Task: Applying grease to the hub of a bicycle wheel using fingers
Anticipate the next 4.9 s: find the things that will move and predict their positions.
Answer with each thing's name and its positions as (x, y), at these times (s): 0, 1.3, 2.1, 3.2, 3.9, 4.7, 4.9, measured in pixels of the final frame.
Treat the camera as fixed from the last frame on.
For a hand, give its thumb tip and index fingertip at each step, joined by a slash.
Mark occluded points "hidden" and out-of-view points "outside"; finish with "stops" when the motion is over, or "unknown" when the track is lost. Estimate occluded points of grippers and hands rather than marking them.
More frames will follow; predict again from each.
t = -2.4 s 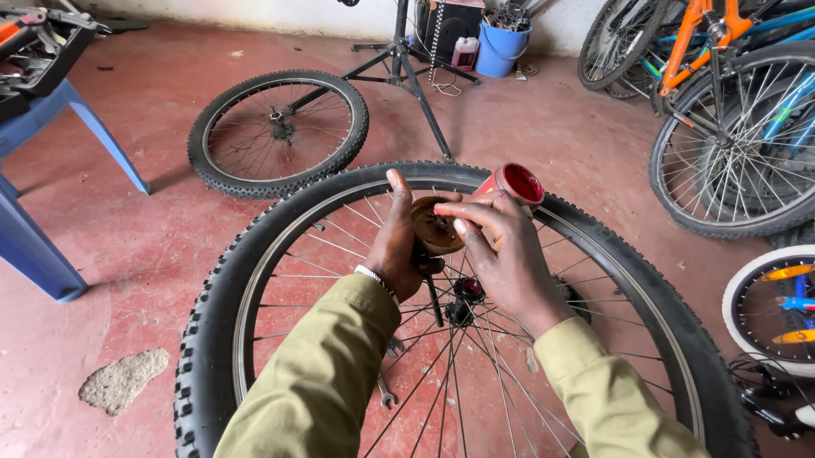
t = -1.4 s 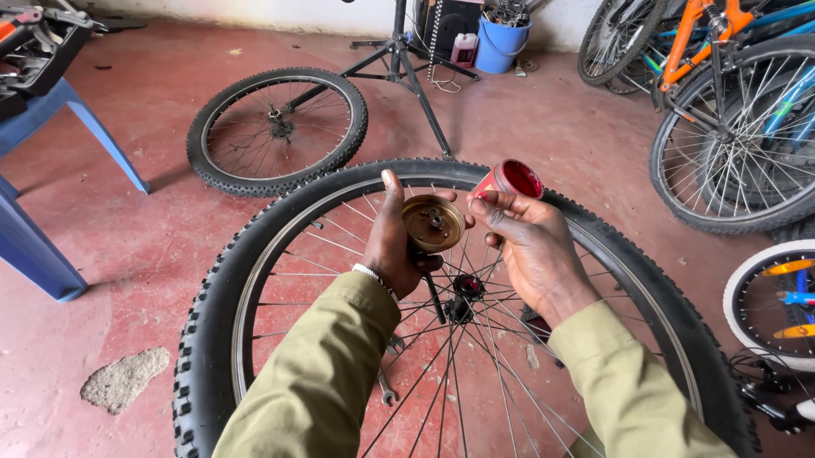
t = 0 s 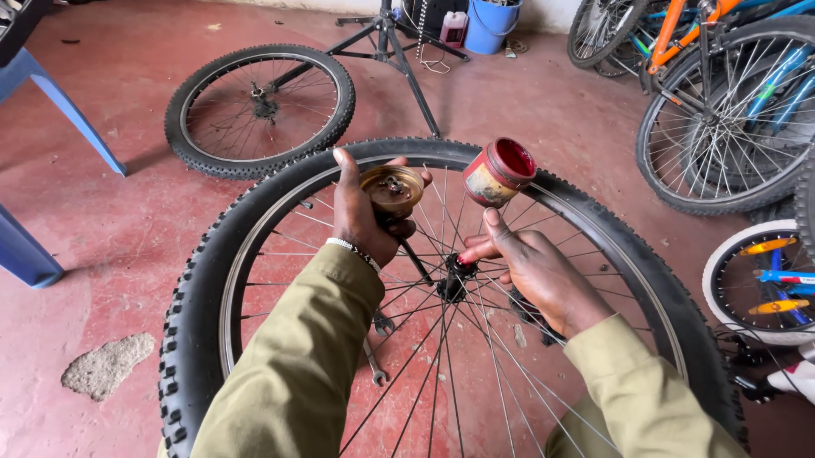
gold tin lid with small hub parts: (391, 188) (397, 189) (427, 202) (413, 198) (403, 197) stops
black axle rod: (415, 260) (414, 262) (429, 279) (430, 275) stops
left hand: (338, 148)/(404, 157) (337, 141)/(414, 147) (376, 149)/(450, 160) (361, 148)/(436, 161) (351, 155)/(420, 161) stops
right hand: (488, 212)/(458, 259) (482, 207)/(465, 250) (454, 223)/(421, 220) (492, 223)/(473, 211) (486, 262)/(467, 262) (486, 274)/(463, 270) (488, 271)/(464, 264)

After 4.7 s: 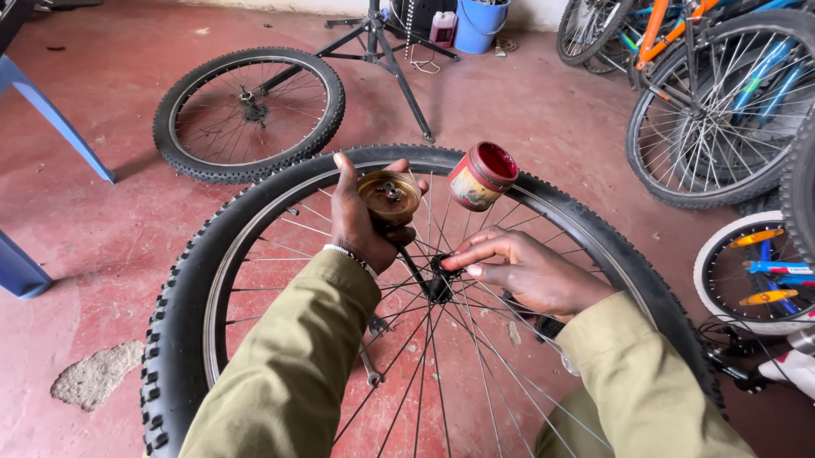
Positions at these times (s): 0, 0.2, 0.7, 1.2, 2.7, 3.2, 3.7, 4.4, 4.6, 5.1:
gold tin lid with small hub parts: (388, 196) (387, 196) (385, 196) (384, 193) (416, 210) (414, 208) (412, 205) (402, 204) stops
left hand: (338, 151)/(404, 160) (335, 151)/(402, 159) (333, 153)/(399, 159) (314, 153)/(398, 148) (379, 160)/(439, 185) (378, 157)/(442, 186) (368, 154)/(441, 173) (355, 163)/(425, 174) stops
right hand: (473, 270)/(450, 267) (474, 267)/(451, 261) (472, 276)/(445, 265) (469, 232)/(461, 190) (431, 183)/(415, 186) (415, 203)/(423, 200) (449, 194)/(450, 188) (458, 278)/(443, 260) (476, 298)/(445, 259) (464, 270)/(441, 253)

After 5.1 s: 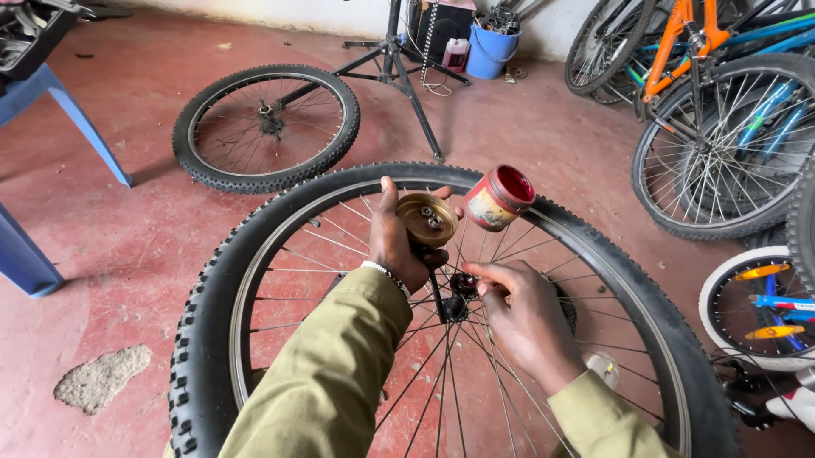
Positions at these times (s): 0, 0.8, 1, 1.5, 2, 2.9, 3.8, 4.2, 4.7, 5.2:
right hand: (485, 285)/(462, 267) (502, 250)/(500, 225) (515, 225)/(519, 195) (496, 242)/(509, 207) (487, 237)/(497, 222) (494, 238)/(498, 214) (467, 216)/(438, 213) (494, 247)/(481, 230) (492, 278)/(473, 279) (500, 276)/(476, 283)

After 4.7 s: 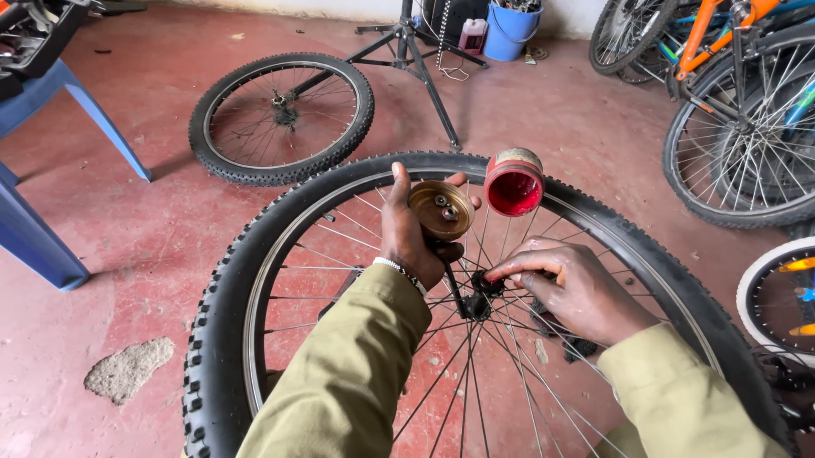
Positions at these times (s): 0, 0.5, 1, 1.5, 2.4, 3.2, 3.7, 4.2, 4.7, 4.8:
gold tin lid with small hub parts: (441, 209) (439, 211) (438, 208) (436, 208) (454, 212) (466, 220) stops
left hand: (397, 162)/(464, 174) (397, 164)/(463, 175) (396, 161)/(462, 172) (394, 161)/(461, 170) (408, 159)/(481, 182) (428, 163)/(474, 206) (430, 163)/(476, 206) (433, 161)/(469, 209) stops
right hand: (513, 280)/(493, 281) (521, 277)/(496, 285) (524, 270)/(505, 273) (518, 268)/(503, 269) (496, 231)/(490, 167) (519, 220)/(482, 169) (506, 222)/(504, 165) (516, 231)/(480, 217) (511, 238)/(468, 221) (513, 239)/(468, 221)

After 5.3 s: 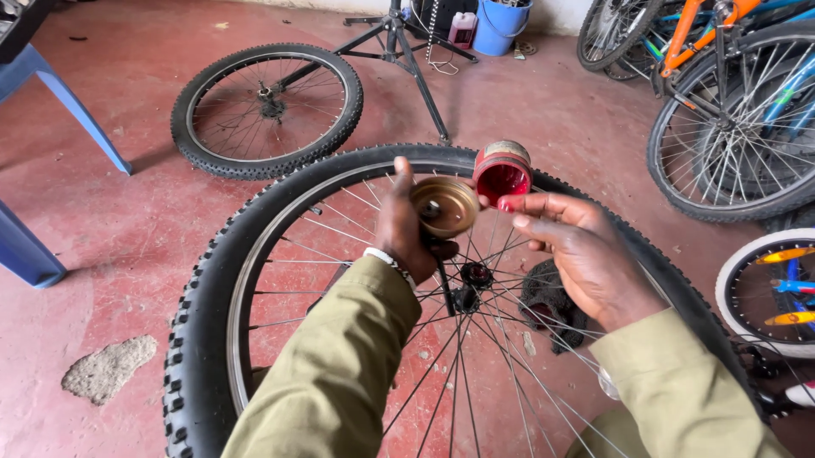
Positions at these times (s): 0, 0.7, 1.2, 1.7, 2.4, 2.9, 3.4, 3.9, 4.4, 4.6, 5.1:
gold tin lid with small hub parts: (444, 206) (415, 198) (417, 197) (418, 197) (438, 202) (458, 217) stops
left hand: (397, 152)/(473, 181) (371, 162)/(440, 168) (372, 159)/(442, 169) (373, 161)/(441, 169) (396, 149)/(466, 168) (434, 153)/(491, 187) (445, 151)/(499, 192) (426, 155)/(492, 198) (422, 162)/(476, 205) stops
right hand: (514, 224)/(504, 201) (514, 281)/(482, 272) (491, 271)/(490, 236) (478, 272)/(487, 222) (502, 196)/(494, 175) (475, 220)/(471, 169) (464, 206)/(450, 156) (517, 186)/(488, 217) (520, 189)/(476, 217) (499, 208)/(478, 228) (505, 187)/(462, 197)

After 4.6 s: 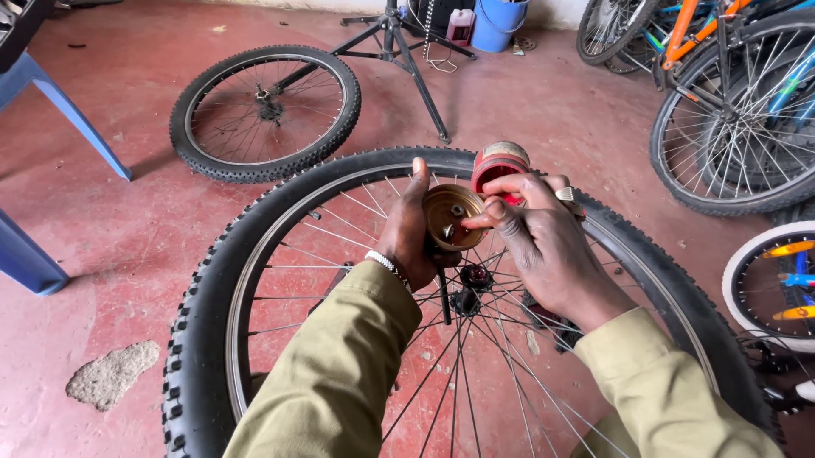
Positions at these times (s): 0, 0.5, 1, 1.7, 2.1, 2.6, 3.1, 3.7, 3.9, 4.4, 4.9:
gold tin lid with small hub parts: (455, 218) (452, 216) (455, 218) (431, 207) (434, 212) (443, 214) (436, 202) (440, 203) (437, 203) (428, 199) (428, 201)
left hand: (413, 158)/(470, 202) (415, 157)/(468, 199) (423, 152)/(471, 200) (388, 161)/(459, 180) (395, 162)/(462, 185) (405, 157)/(472, 187) (382, 154)/(462, 173) (379, 148)/(467, 173) (373, 153)/(474, 171) (372, 154)/(461, 169) (372, 157)/(457, 170)
right hand: (493, 204)/(473, 225) (498, 182)/(456, 194) (548, 161)/(484, 193) (504, 216)/(505, 198) (504, 224)/(510, 194) (502, 223)/(497, 208) (494, 196)/(511, 158) (474, 233)/(457, 203) (468, 242)/(451, 210) (491, 209)/(490, 204) (506, 267)/(490, 264)

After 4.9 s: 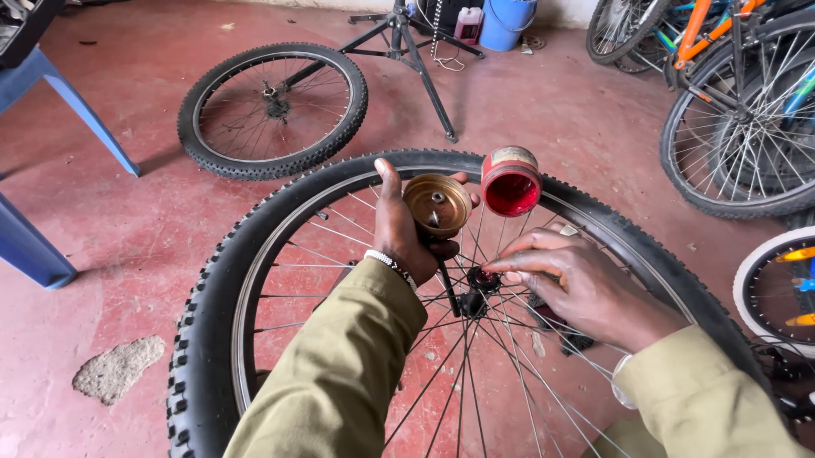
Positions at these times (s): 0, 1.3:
right hand: (515, 275)/(499, 271) (500, 243)/(482, 200)

